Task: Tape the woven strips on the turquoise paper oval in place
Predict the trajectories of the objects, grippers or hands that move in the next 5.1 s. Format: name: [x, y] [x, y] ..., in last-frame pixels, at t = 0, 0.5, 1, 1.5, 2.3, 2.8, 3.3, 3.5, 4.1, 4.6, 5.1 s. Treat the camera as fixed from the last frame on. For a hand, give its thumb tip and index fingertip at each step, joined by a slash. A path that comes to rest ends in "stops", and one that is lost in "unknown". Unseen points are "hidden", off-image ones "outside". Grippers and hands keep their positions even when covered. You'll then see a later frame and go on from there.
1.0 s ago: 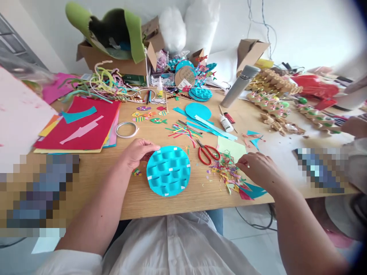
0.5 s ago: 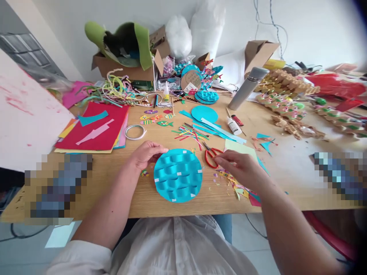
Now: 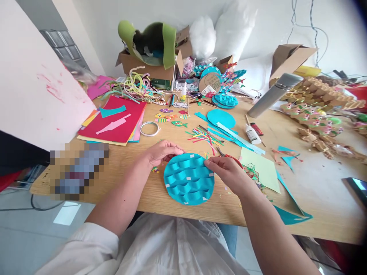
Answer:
turquoise woven paper oval: [189, 179] [180, 177] stops
left hand: [184, 154]/[186, 154] [183, 154]/[182, 154] [182, 153]/[180, 155] [182, 152]/[180, 154] stops
right hand: [203, 162]/[209, 174] [205, 142]/[198, 139] [190, 151]/[187, 155] [191, 152]/[188, 157] [190, 155]/[187, 158] [191, 154]/[187, 159] [190, 154]/[186, 158] stops

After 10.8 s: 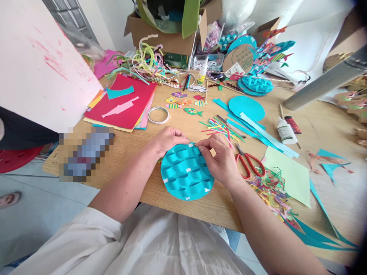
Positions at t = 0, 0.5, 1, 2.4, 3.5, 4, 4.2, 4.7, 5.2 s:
turquoise woven paper oval: [188, 171] [188, 171] [188, 169] [186, 177] [185, 176] [184, 178] stops
left hand: [190, 143]/[188, 144] [190, 143]/[188, 144] [191, 142]/[189, 143] [195, 151]/[191, 153] [192, 149]/[189, 151] [192, 151]/[188, 153] stops
right hand: [201, 145]/[195, 149] [202, 146]/[196, 149] [203, 148]/[195, 148] [196, 152]/[196, 155] [200, 147]/[199, 149] [198, 153]/[197, 156] [199, 155]/[197, 159] stops

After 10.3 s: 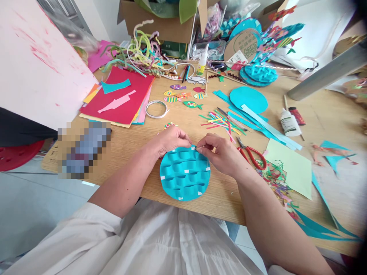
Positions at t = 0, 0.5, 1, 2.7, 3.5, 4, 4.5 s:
turquoise woven paper oval: [185, 173] [185, 173] [184, 173] [191, 167] [199, 158] [197, 154] [198, 165]
left hand: [191, 147]/[191, 148] [190, 147]/[192, 148] [191, 148]/[192, 149] [193, 140]/[192, 138] [191, 133]/[191, 130] [188, 130]/[189, 125] [190, 134]/[192, 134]
right hand: [198, 149]/[198, 152] [199, 148]/[199, 152] [198, 148]/[197, 154] [279, 174]/[271, 167] [253, 151]/[249, 162] [235, 129]/[231, 138] [219, 140]/[224, 149]

